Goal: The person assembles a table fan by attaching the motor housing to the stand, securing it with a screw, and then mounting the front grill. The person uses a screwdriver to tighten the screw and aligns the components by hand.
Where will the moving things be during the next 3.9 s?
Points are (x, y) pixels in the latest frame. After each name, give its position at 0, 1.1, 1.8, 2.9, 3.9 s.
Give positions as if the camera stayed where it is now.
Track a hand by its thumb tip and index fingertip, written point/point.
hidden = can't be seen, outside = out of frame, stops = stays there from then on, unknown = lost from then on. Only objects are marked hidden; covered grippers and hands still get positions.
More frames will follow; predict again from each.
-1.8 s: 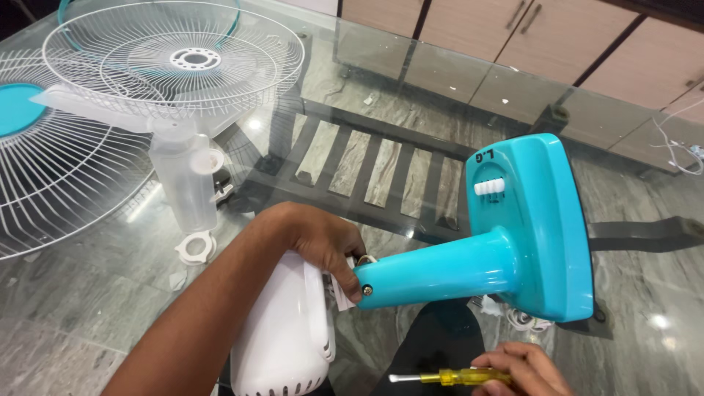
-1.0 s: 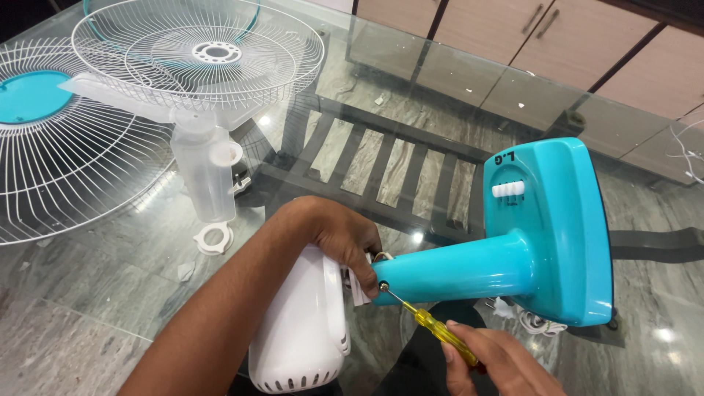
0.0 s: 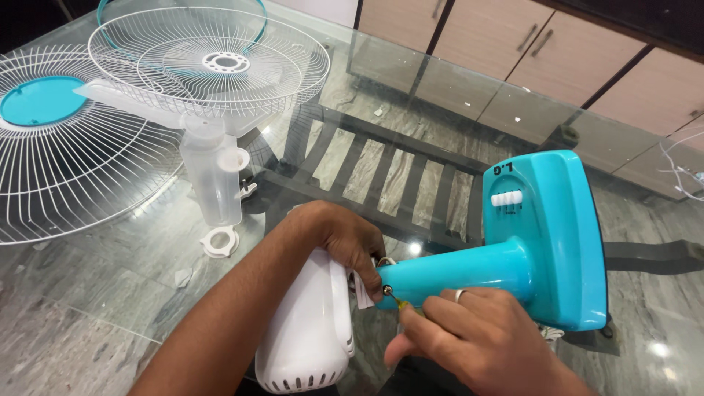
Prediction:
yellow screwdriver: (407, 308) (410, 314) (391, 308) (409, 309) (407, 307)
right hand: (397, 358)/(406, 322) (418, 354)/(425, 323) (416, 358)/(394, 323) (419, 341)/(417, 295) (423, 353)/(424, 317)

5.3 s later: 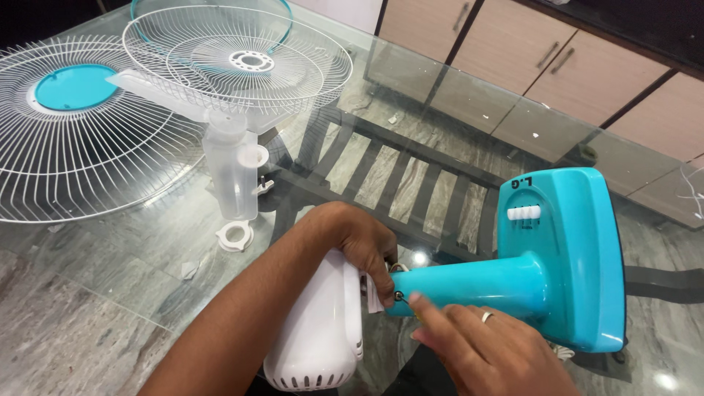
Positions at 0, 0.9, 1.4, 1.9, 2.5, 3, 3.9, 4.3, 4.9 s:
right hand: (426, 351)/(425, 309) (430, 350)/(436, 328) (419, 363)/(430, 330) (419, 366)/(426, 332) (422, 354)/(443, 321) (418, 361)/(431, 332) (442, 345)/(444, 312) (425, 346)/(435, 291) (432, 357)/(443, 320)

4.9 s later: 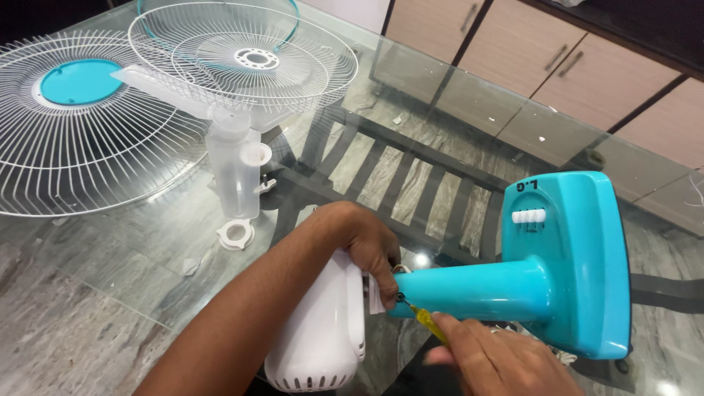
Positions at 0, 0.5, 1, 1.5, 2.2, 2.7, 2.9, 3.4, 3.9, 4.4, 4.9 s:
teal fan stand with white motor housing: (491, 290) (490, 289) (488, 281) (490, 285) (489, 286) (486, 283) (488, 281) (487, 280) (484, 276) (483, 279) (483, 283)
yellow screwdriver: (429, 322) (427, 322) (430, 319) (428, 319) (423, 320) (427, 315) (428, 308) (426, 316) (437, 312) (472, 365) (519, 378)
left hand: (383, 311)/(379, 289) (379, 309)/(380, 284) (379, 308)/(379, 281) (378, 308)/(378, 281) (380, 308)/(376, 280) (381, 308)/(378, 279) (381, 307)/(377, 281) (381, 306)/(377, 278) (379, 302)/(376, 280) (383, 302)/(380, 271) (375, 316)/(375, 287)
right hand: (432, 359)/(444, 323) (427, 351)/(416, 324) (424, 343)/(438, 299) (411, 344)/(425, 309) (418, 355)/(423, 330) (450, 339)/(420, 314) (434, 335)/(439, 293) (444, 333)/(422, 317) (422, 322)/(440, 304) (479, 368)/(490, 363) (492, 371)/(503, 356)

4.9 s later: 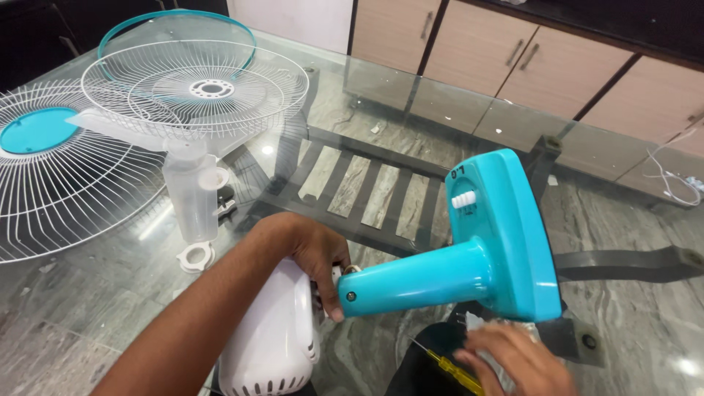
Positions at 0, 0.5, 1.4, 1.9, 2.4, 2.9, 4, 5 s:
teal fan stand with white motor housing: (438, 277) (418, 278) (434, 215) (434, 250) (435, 261) (440, 262) (427, 245) (445, 241)
left hand: (332, 323)/(340, 295) (319, 317)/(326, 295) (321, 240)/(328, 214) (329, 271)/(337, 248) (342, 276)/(352, 260) (352, 288)/(357, 260) (386, 276)/(390, 228) (248, 163)/(250, 142)
right hand: (461, 363)/(470, 346) (435, 311)/(407, 263) (416, 224)/(391, 194) (421, 262)/(385, 236) (429, 278)/(396, 244) (450, 312)/(430, 274) (607, 340)/(644, 323) (494, 289)/(503, 287)

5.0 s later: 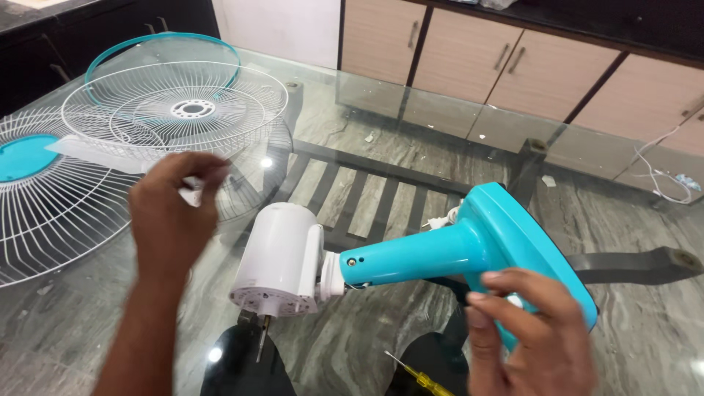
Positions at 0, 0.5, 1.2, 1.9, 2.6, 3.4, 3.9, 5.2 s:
teal fan stand with white motor housing: (427, 255) (427, 255) (427, 255) (441, 244) (439, 242) (440, 241) (439, 243) (439, 248)
small white wing knob with bolt: (212, 218) (209, 218) (373, 224) (366, 241) (370, 244) (367, 250) stops
left hand: (227, 179)/(228, 159) (201, 214)/(204, 212) (362, 227)/(357, 222) (346, 251)/(363, 236) (336, 250)/(367, 229) (351, 252)/(358, 234) (351, 248)/(359, 237) (350, 283)/(364, 234)
right hand: (471, 303)/(479, 302) (423, 272)/(427, 265) (377, 232)/(371, 209) (377, 241)/(362, 228) (355, 252)/(365, 244) (373, 247)/(369, 236) (374, 251)/(359, 242) (367, 259)/(373, 250)

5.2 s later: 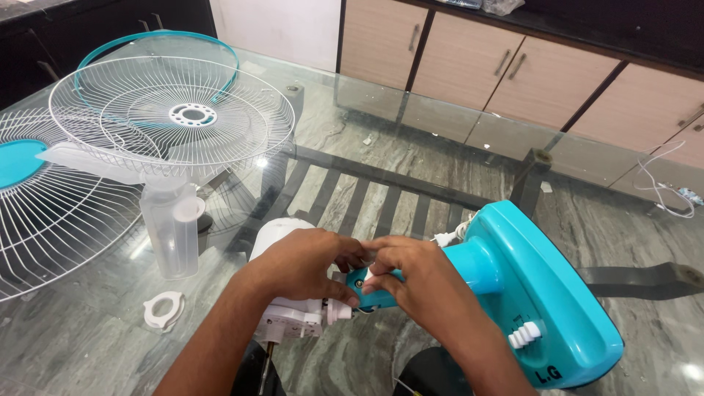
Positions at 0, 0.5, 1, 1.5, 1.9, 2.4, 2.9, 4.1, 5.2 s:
teal fan stand with white motor housing: (445, 273) (443, 273) (444, 273) (443, 271) (443, 272) (446, 276) (435, 268) (450, 289) (442, 277)
small white wing knob with bolt: (368, 274) (369, 271) (364, 274) (370, 273) (362, 274) (377, 285) (373, 287) (368, 316) hidden
left hand: (353, 311)/(367, 257) (352, 311)/(362, 246) (353, 310)/(363, 247) (353, 310)/(358, 266) (352, 309)/(360, 260) (359, 321)/(364, 261) (366, 304)/(373, 269) (361, 311)/(353, 303) (360, 319)/(360, 303)
right hand: (372, 287)/(378, 277) (380, 286)/(374, 275) (396, 278)/(371, 275) (377, 285)/(375, 276) (385, 278)/(372, 279) (381, 290)/(377, 283) (380, 310)/(376, 272) (410, 330)/(397, 301) (402, 328)/(387, 310)

